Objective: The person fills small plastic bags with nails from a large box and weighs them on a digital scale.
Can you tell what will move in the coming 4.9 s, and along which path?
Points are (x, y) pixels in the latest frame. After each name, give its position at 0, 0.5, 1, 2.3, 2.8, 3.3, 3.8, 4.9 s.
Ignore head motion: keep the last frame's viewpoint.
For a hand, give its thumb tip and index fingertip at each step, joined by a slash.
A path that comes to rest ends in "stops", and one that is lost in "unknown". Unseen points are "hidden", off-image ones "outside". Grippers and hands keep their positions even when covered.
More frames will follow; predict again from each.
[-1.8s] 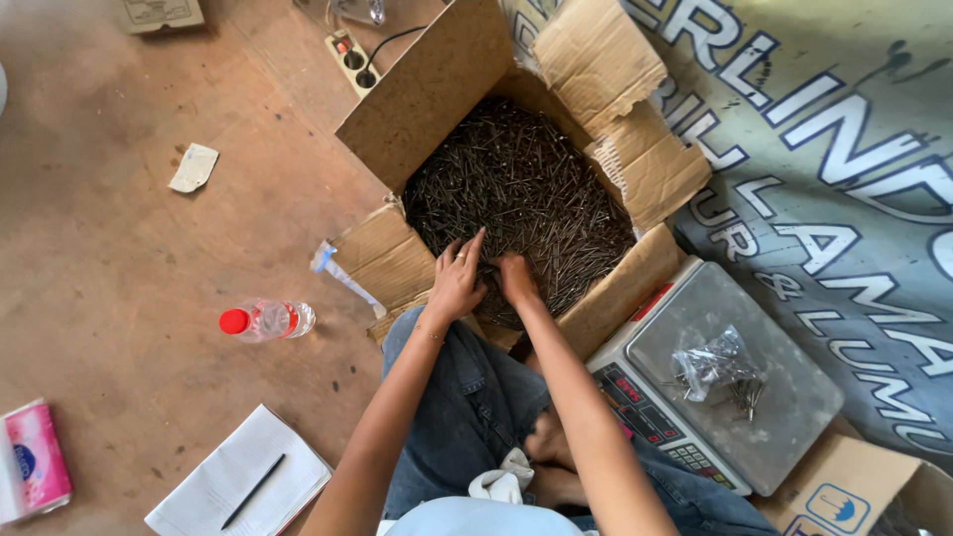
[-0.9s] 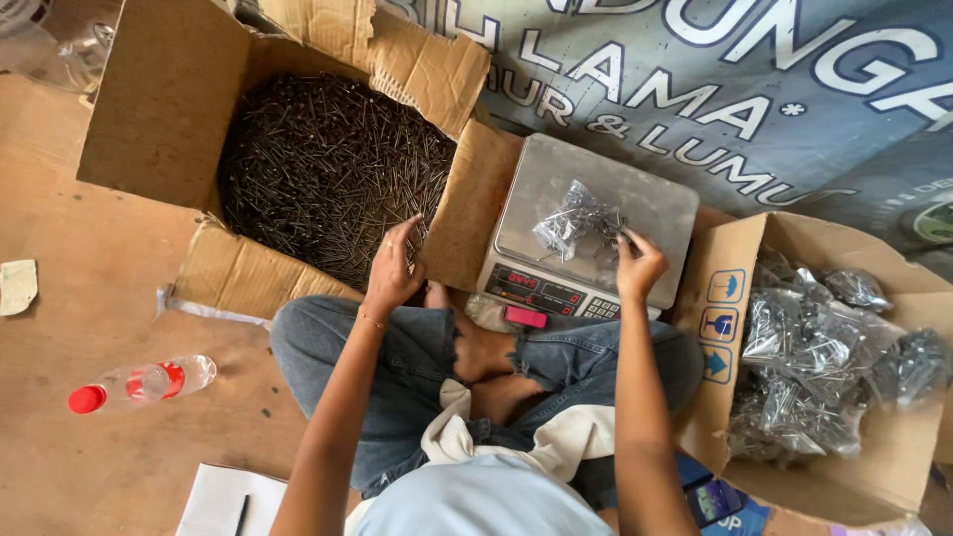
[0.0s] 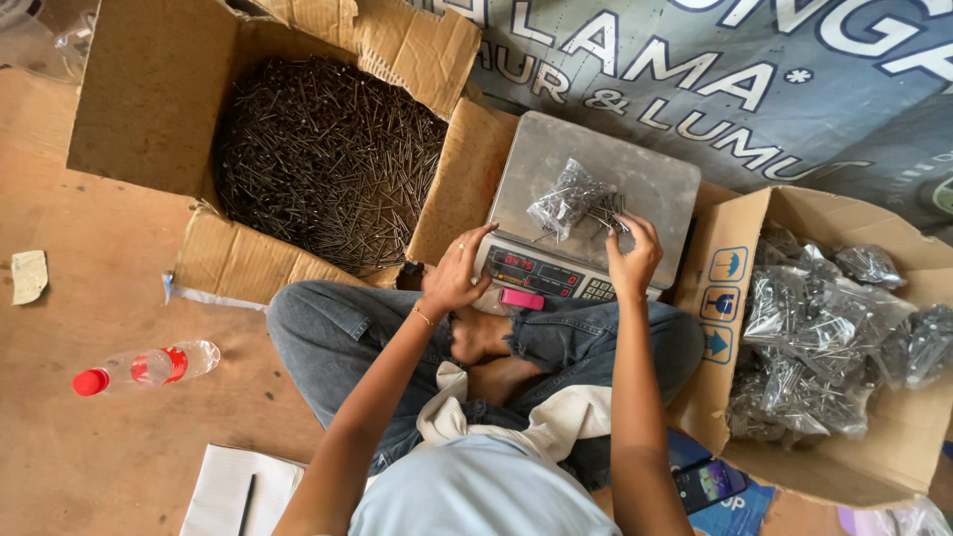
left hand: (487, 270)/(489, 225) (415, 241)/(400, 195) (318, 256)/(287, 205) (496, 262)/(501, 213) (489, 261)/(490, 213) (504, 243)/(508, 208) (541, 211)/(537, 196) (566, 191)/(587, 174)
right hand: (611, 232)/(615, 214) (573, 219)/(580, 208) (368, 254)/(369, 257) (593, 233)/(602, 216) (606, 236)/(610, 226) (568, 236)/(584, 234) (571, 227)/(574, 226) (605, 218)/(604, 191)

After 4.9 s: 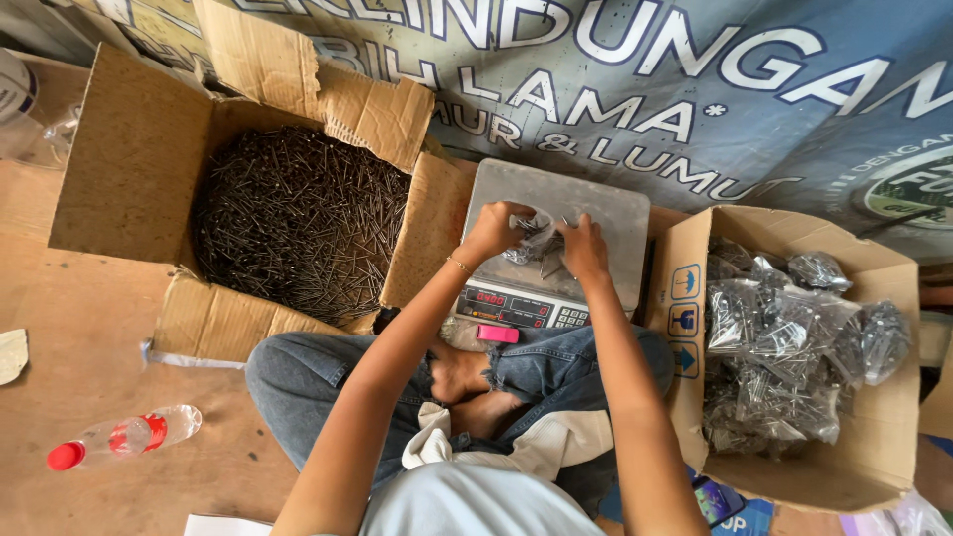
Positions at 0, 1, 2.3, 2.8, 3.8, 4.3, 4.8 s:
small bunch of loose nails: (555, 250) (520, 214) (521, 224) hidden hidden hidden hidden
left hand: (521, 233)/(538, 216) (513, 222)/(518, 203) (510, 225)/(518, 204) (503, 225)/(519, 211) (506, 236)/(519, 213) (499, 231)/(515, 205) (498, 235)/(512, 211)
right hand: (562, 254)/(559, 229) (526, 213)/(522, 209) (519, 225)/(511, 225) (555, 243)/(576, 222) (525, 232)/(516, 217) (514, 201)/(511, 190) (549, 248)/(562, 220)

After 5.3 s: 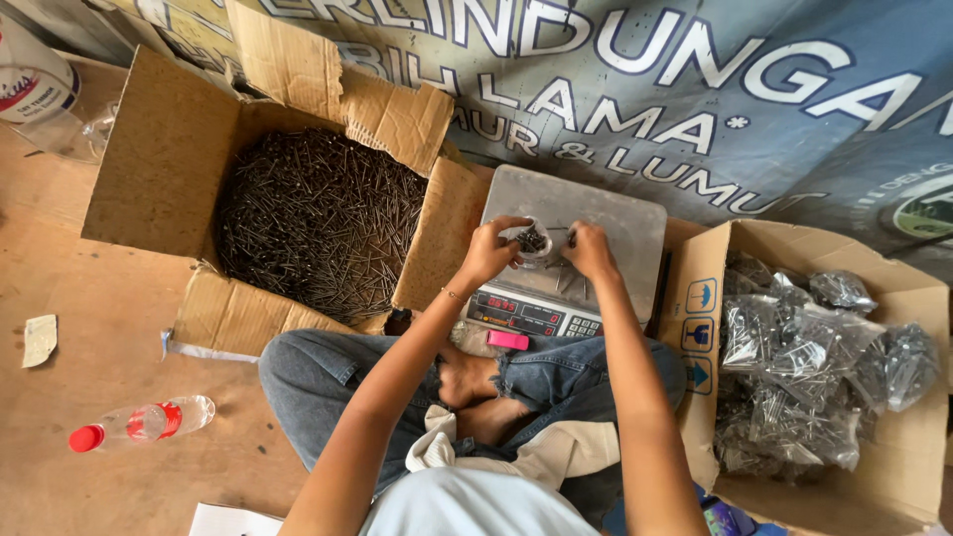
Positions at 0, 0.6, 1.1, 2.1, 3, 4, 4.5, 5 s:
right hand: (565, 245)/(569, 236) (536, 246)/(535, 235) (559, 232)/(570, 226) (547, 266)/(563, 254) (527, 219)/(531, 205) (555, 285)/(572, 275) (533, 238)/(536, 228) (538, 245)/(543, 238)

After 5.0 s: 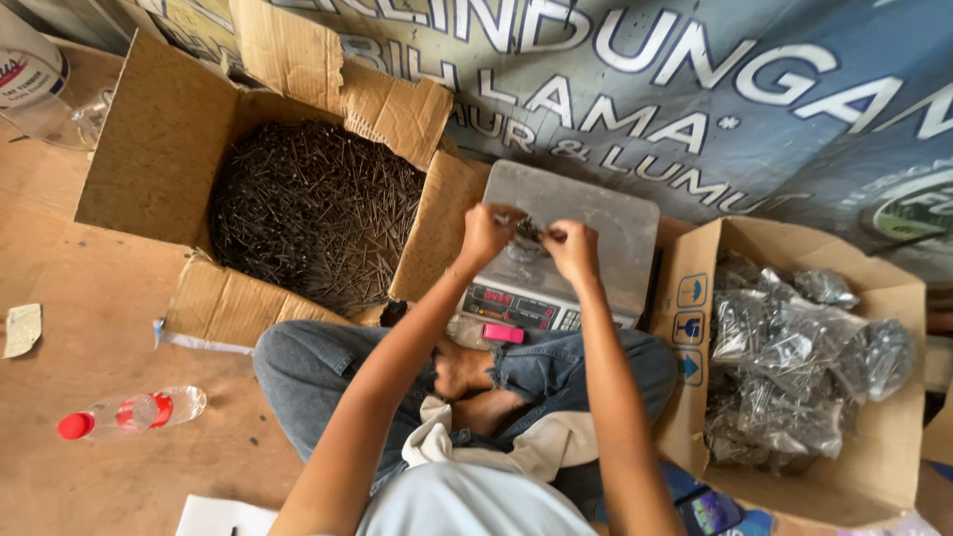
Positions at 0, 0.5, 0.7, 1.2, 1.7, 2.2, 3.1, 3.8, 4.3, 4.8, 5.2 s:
small clear plastic bag of nails: (524, 243) (537, 227) (535, 234) (534, 242) (534, 245) (536, 246) (535, 247) (535, 250) stops
left hand: (515, 220)/(524, 212) (527, 204)/(540, 198) (529, 206)/(537, 207) (529, 213)/(538, 215) (531, 233)/(523, 232) (525, 226)/(524, 223) (530, 237)/(527, 220) (523, 224)/(520, 225) (530, 237)/(531, 232) (526, 238)/(522, 232) (529, 239)/(521, 237)
right hand: (540, 236)/(545, 230) (560, 213)/(571, 208) (564, 223)/(570, 212) (550, 240)/(557, 215) (571, 237)/(575, 236) (569, 234)/(569, 234) (566, 233)/(572, 233) (556, 253)/(562, 241) (565, 245)/(568, 245) (570, 238)/(573, 239) (545, 259)/(557, 271)

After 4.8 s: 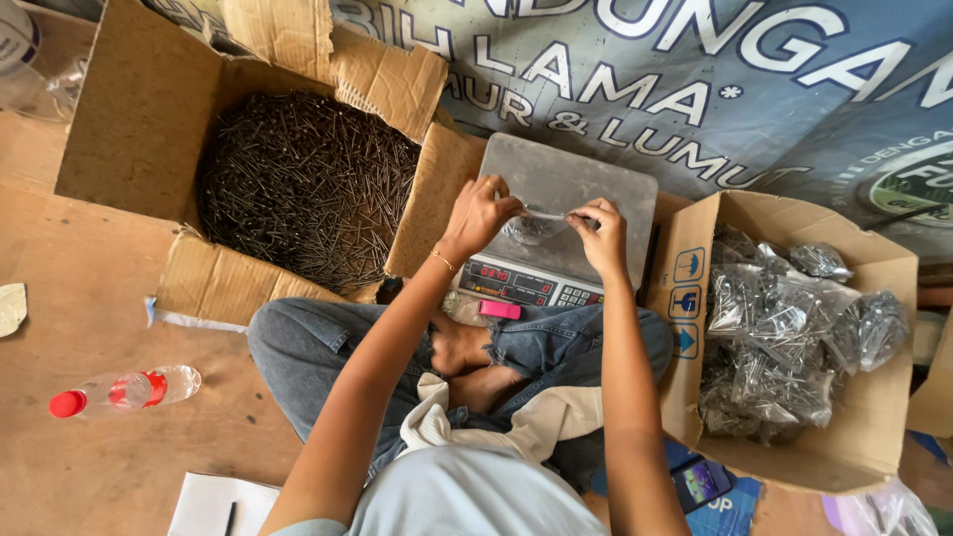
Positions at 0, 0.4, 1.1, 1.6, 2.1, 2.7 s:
pink stapler: (500, 310) (500, 310) (510, 276) (564, 223) (550, 210) (547, 204)
right hand: (567, 214)/(570, 215) (542, 235)/(554, 248) (515, 267)/(522, 255) (574, 214)/(586, 214) (553, 204)/(579, 201) (545, 194)/(569, 194)

